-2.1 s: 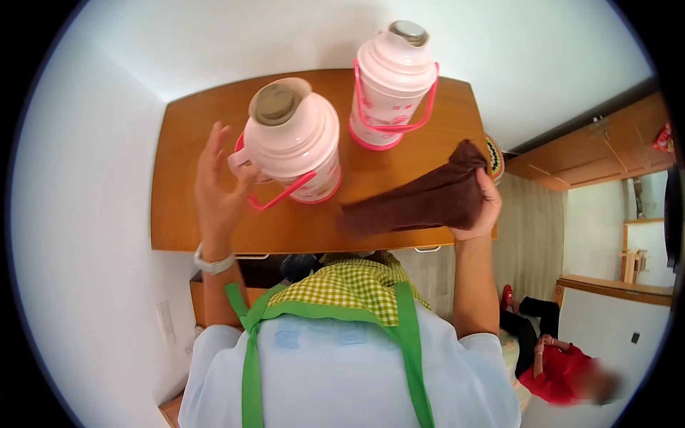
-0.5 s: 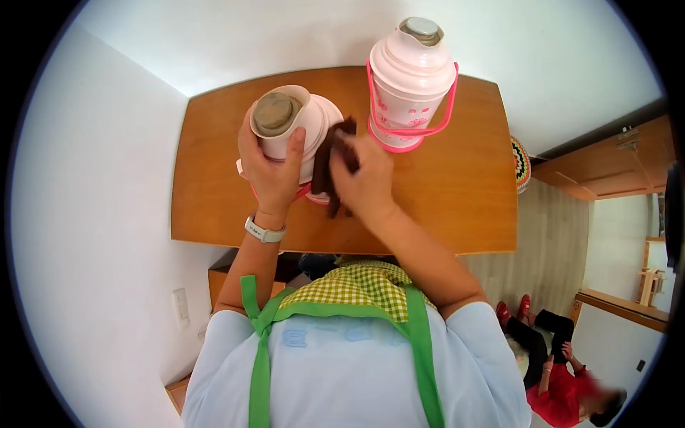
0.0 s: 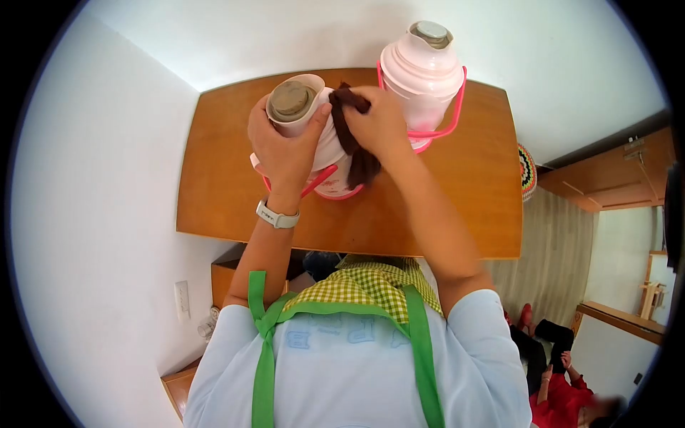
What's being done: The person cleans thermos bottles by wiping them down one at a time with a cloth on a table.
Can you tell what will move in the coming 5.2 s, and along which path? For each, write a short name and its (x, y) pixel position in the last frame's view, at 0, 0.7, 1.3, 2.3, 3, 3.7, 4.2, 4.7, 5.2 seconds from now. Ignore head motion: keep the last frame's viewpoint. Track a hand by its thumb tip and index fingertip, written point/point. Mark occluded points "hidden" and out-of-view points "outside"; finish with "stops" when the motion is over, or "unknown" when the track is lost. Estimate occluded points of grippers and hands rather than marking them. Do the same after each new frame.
pink thermos with brown stopper: (317, 139) (322, 139) (322, 138) (313, 143) (310, 148) (315, 148) (325, 155) (321, 174) (316, 165)
dark brown cloth: (352, 137) (361, 178) (345, 151) (301, 193) (368, 160) (346, 133) (339, 111) (320, 159) (322, 163)
left hand: (326, 108)/(278, 93) (321, 111)/(280, 93) (315, 118)/(300, 85) (308, 131)/(294, 90) (304, 139)/(262, 86) (320, 108)/(264, 79) (318, 111)/(265, 70) (296, 146)/(273, 64) (301, 127)/(240, 92)
right hand: (343, 99)/(343, 91) (362, 156)/(361, 140) (343, 155)/(349, 127) (298, 189)/(291, 179) (367, 143)/(367, 130) (339, 120)/(338, 104) (336, 109)/(343, 106) (319, 148)/(326, 134) (309, 175)/(327, 136)

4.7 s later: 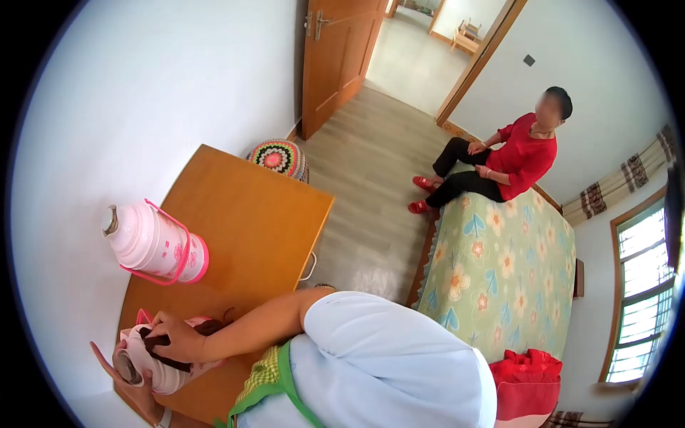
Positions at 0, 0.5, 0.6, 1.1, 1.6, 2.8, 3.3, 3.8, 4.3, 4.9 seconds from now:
pink thermos with brown stopper: (169, 355) (166, 353) (167, 353) (154, 351) (153, 360) (144, 370) (147, 365) (145, 373) (147, 368) (146, 374)
dark brown cloth: (166, 348) (166, 349) (166, 348) (151, 338) (149, 330) (155, 335) (162, 375) (157, 361) (169, 388) (157, 388)
left hand: (142, 362)/(95, 340) (136, 350)/(106, 368) (131, 347)/(108, 367) (130, 352)/(114, 354) (129, 348)/(111, 365) (118, 375)/(115, 364) (118, 381)/(115, 364) (118, 382)/(116, 365) (118, 391)/(112, 363) (130, 400)/(119, 370)
right hand: (158, 344)/(151, 334) (173, 361)/(149, 336) (170, 359)/(149, 337) (144, 336)/(142, 332) (133, 333)/(133, 328) (119, 332)/(118, 325) (156, 370)/(143, 368) (129, 347)/(124, 340) (164, 381)/(152, 383) (159, 386)/(148, 388)

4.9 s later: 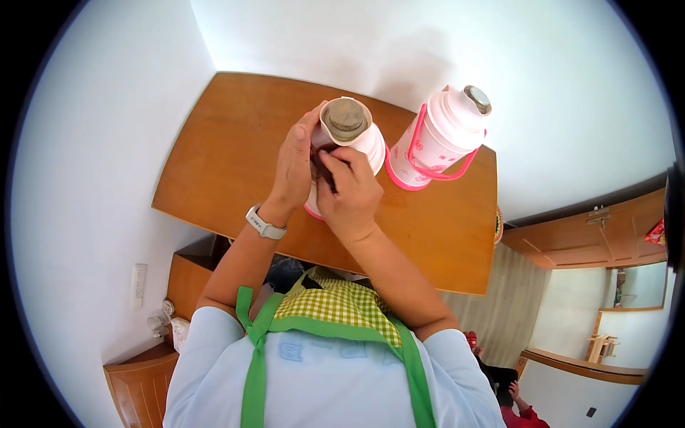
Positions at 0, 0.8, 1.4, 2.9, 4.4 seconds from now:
pink thermos with brown stopper: (346, 152) (354, 156) (361, 155) (383, 167) (362, 159)
dark brown cloth: (324, 166) (413, 172) (383, 167) (384, 154) (390, 165)
left hand: (298, 120)/(328, 104) (357, 149)/(337, 105) (370, 138)/(346, 108) (389, 145)/(374, 116) (373, 136)/(345, 103)
right hand: (324, 167)/(324, 152) (411, 143)/(411, 136) (386, 158)/(389, 144) (360, 188)/(374, 162) (380, 115)/(367, 106)

